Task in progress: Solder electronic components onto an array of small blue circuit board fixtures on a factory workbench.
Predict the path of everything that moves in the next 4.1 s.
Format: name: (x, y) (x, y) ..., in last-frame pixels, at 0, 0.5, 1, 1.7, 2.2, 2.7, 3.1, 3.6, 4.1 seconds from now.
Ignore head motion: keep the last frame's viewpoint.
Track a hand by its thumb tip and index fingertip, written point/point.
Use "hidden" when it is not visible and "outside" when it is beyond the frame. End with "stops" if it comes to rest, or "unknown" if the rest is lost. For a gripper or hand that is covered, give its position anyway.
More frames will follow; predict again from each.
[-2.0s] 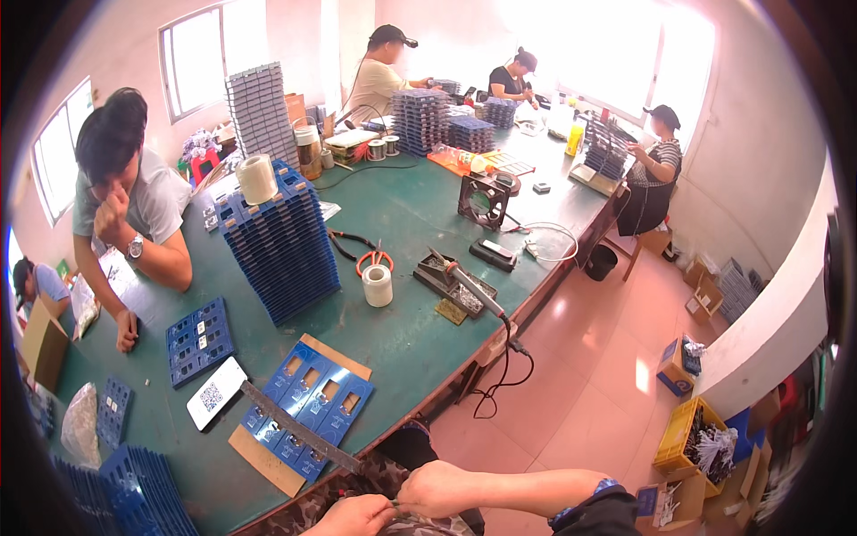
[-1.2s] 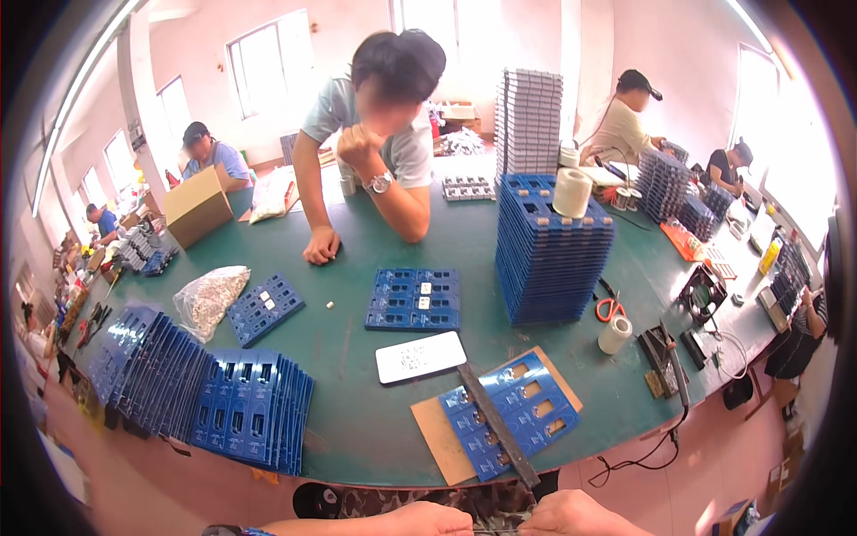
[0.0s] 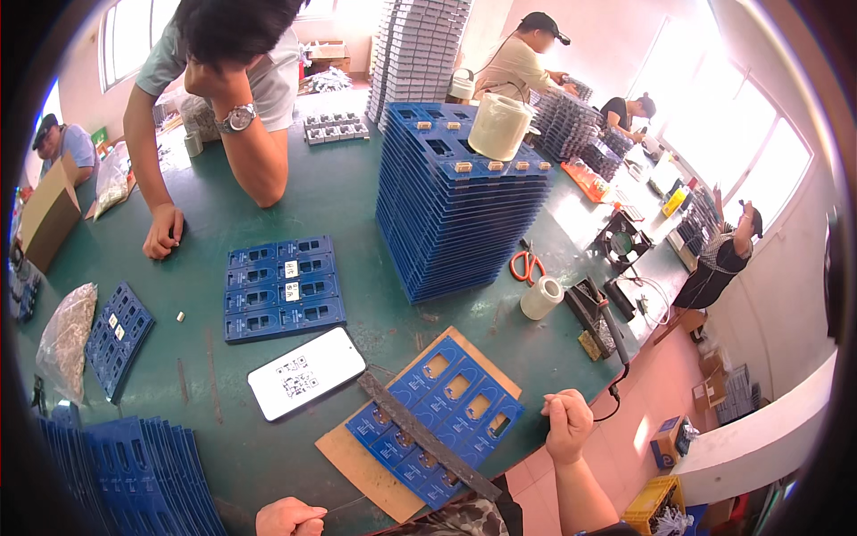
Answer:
grey soldering iron: (612, 331) (612, 331) (603, 323) (648, 356) (674, 405) (664, 409) (645, 429) (616, 455) (572, 418)
thin solder wire: (343, 507) (317, 473) hidden hidden (321, 478) (340, 475) (356, 473) (379, 468) (388, 411)
left hand: (320, 517)/(323, 512) (298, 500)/(307, 496) (292, 491)/(299, 487) (283, 478)/(292, 476) (303, 488)/(311, 487) (302, 486)/(307, 478) (304, 493)/(307, 489) (357, 486)/(362, 478) (356, 435)/(365, 423)
right hand: (554, 401)/(550, 404) (600, 382)/(595, 374) (628, 347)/(615, 348) (678, 387)/(669, 374) (694, 439)/(693, 413) (687, 446)/(687, 418) unknown

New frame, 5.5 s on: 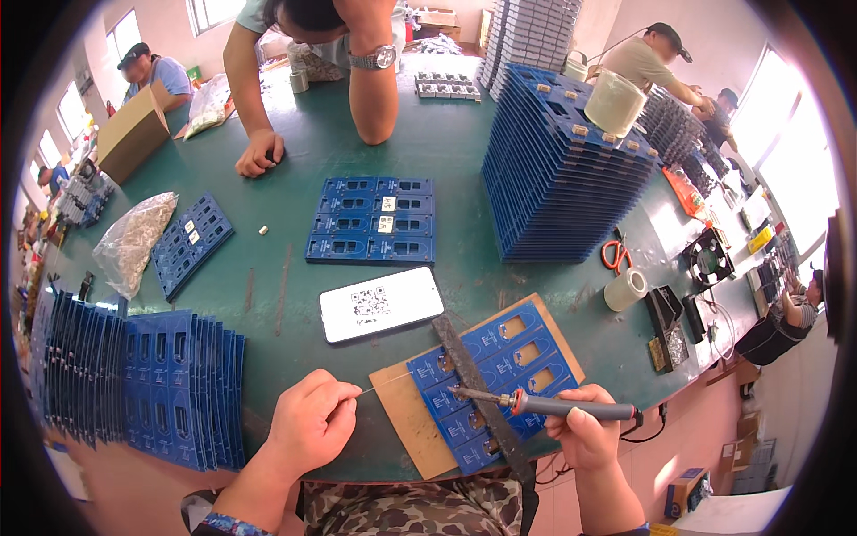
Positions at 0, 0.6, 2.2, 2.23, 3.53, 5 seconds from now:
grey soldering iron: (546, 406) (582, 392) (679, 410) (679, 410) (683, 434) (505, 401)
thin solder wire: (384, 383) (377, 381) hidden hidden (358, 375) hidden
left hand: (349, 403)/(354, 395) (344, 400)/(350, 393) (329, 389)/(333, 388) stops
right hand: (571, 414)/(567, 396) (620, 405)/(605, 386) (682, 412)/(681, 408) (682, 412)/(681, 409) (695, 452)/(696, 440) (518, 420)/(519, 398)

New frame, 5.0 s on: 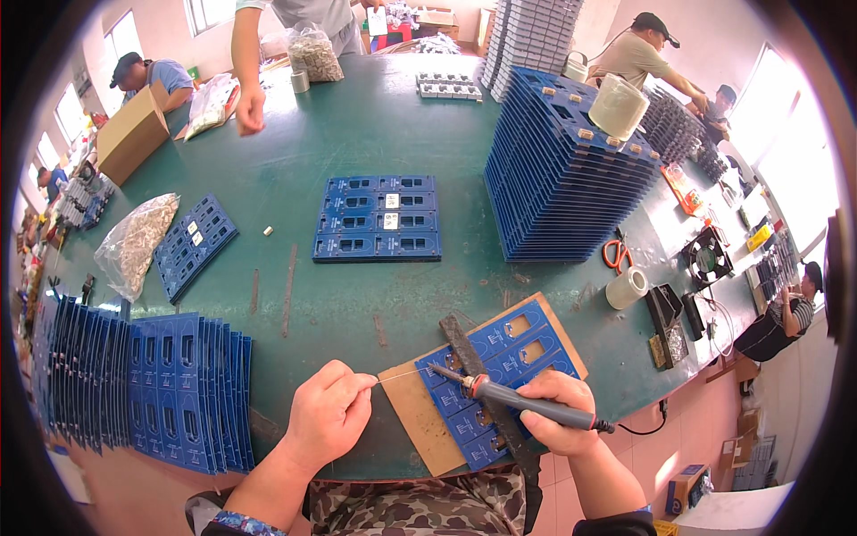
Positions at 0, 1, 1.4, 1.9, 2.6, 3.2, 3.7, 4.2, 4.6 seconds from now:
grey soldering iron: (512, 398) (512, 406) (513, 411) (536, 427) (525, 432) (525, 437) (523, 425) (527, 435) (535, 427)
thin solder wire: hidden hidden (409, 382) (415, 397) (424, 402) (432, 403) (430, 401) (449, 430) (467, 456)
right hand: (525, 416)/(526, 395) (524, 424)/(526, 404) (524, 430)/(528, 410) (551, 447)/(556, 427) (535, 449)/(540, 430) (537, 453)/(541, 434) (537, 445)/(541, 424) (539, 452)/(541, 434) (536, 477)/(548, 441)

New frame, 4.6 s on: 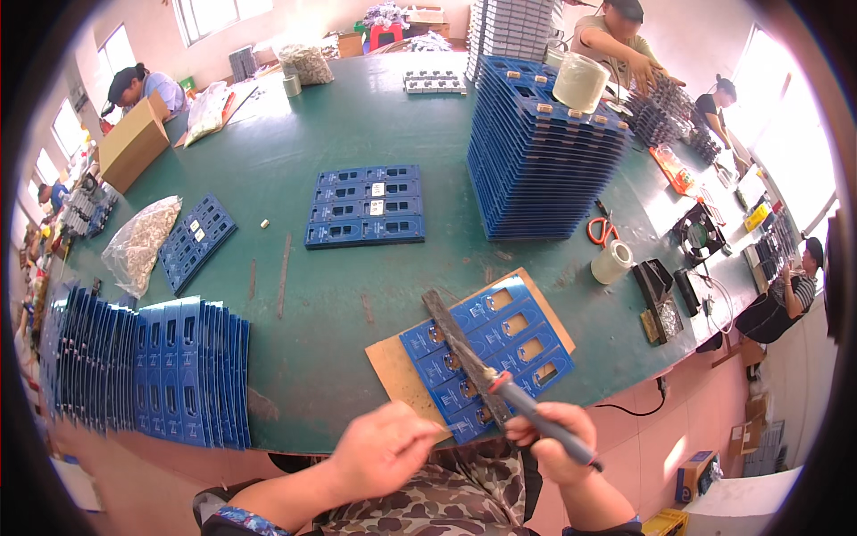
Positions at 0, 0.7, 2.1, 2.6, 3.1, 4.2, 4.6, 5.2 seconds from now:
grey soldering iron: (518, 398) (536, 417) (528, 433) (530, 428) (529, 432) (539, 450) (541, 453) (542, 457)
thin solder wire: (451, 427) (416, 404) (425, 405) (430, 404) (430, 406) (444, 427) (448, 430) (454, 433)
left hand: (427, 442)/(434, 432) (389, 419)/(392, 415) (403, 412)/(408, 408) (406, 413)/(412, 408) (410, 416)/(413, 411) (421, 437)/(428, 431) (428, 439)/(435, 433) (433, 443)/(440, 436)
right hand: (522, 450)/(533, 412) (557, 456)/(551, 424) (542, 448)/(536, 429) (545, 442)/(540, 424) (542, 447)/(536, 429) (554, 464)/(548, 447) (557, 467)/(550, 449) (559, 471)/(552, 455)

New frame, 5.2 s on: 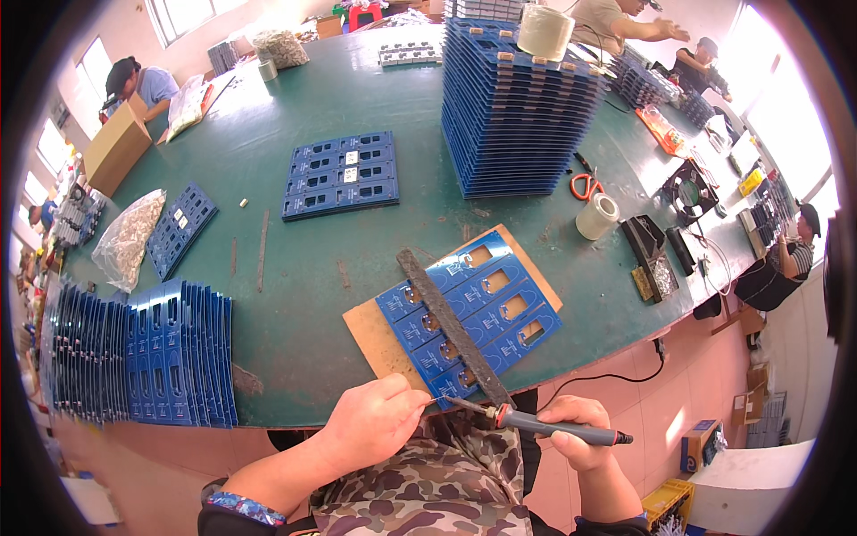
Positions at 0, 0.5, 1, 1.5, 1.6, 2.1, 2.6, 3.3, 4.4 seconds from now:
grey soldering iron: (533, 423) (540, 420) (531, 420) (546, 408) (516, 402) (573, 342) (546, 293) (525, 287) (529, 296)
thin solder wire: (438, 399) (434, 401) (437, 398) (461, 442) (486, 449) (490, 395) (437, 265) (434, 271) (445, 281)
left hand: (417, 411)/(424, 403) (415, 412)/(419, 405) (420, 409)/(425, 401) (439, 453)/(442, 444) (464, 464)/(466, 456) (456, 409)/(457, 404) (409, 277)/(409, 275) (410, 279)/(415, 274) (425, 287)/(431, 283)
right hand: (551, 438)/(543, 421) (560, 434)/(551, 417) (549, 435)/(542, 418) (564, 449)/(560, 412) (521, 461)/(535, 416) (555, 385)/(581, 360) (560, 305)/(550, 288) (538, 300)/(533, 286) (540, 309)/(540, 297)

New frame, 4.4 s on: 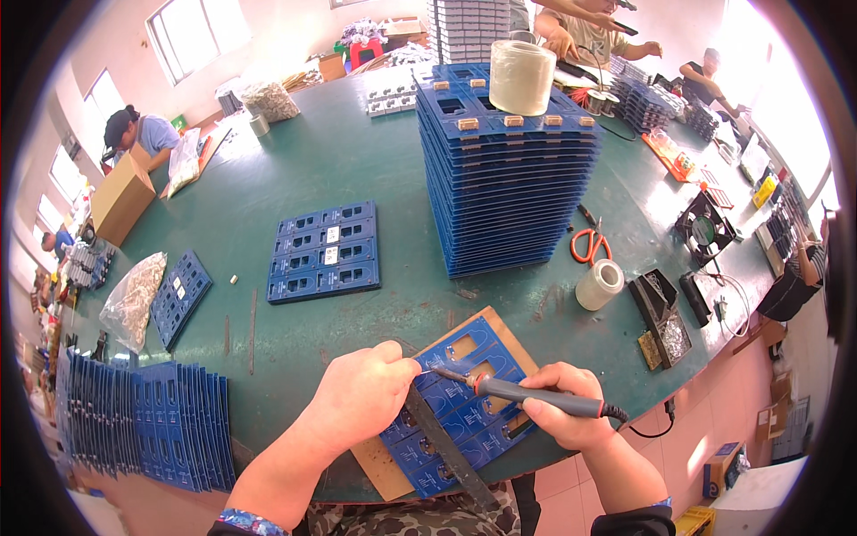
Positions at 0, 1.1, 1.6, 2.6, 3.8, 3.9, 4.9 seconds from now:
grey soldering iron: (513, 391) (663, 423) (676, 424) (690, 418) (678, 463) (677, 461) (690, 421)
thin solder wire: (427, 373) (390, 409) (389, 410) (387, 412) (388, 414) (389, 414) (422, 450)
left hand: (406, 380)/(413, 374) (368, 422)/(371, 415) (364, 424)/(369, 419) (362, 426)/(364, 419) (363, 429)/(367, 424) (363, 430)/(368, 425) (401, 463)/(398, 456)
right hand: (524, 406)/(527, 390) (659, 449)/(656, 433) (669, 446)/(672, 441) (702, 431)/(703, 423) (677, 490)/(693, 479) (678, 493)/(696, 479) (698, 435)/(697, 422)

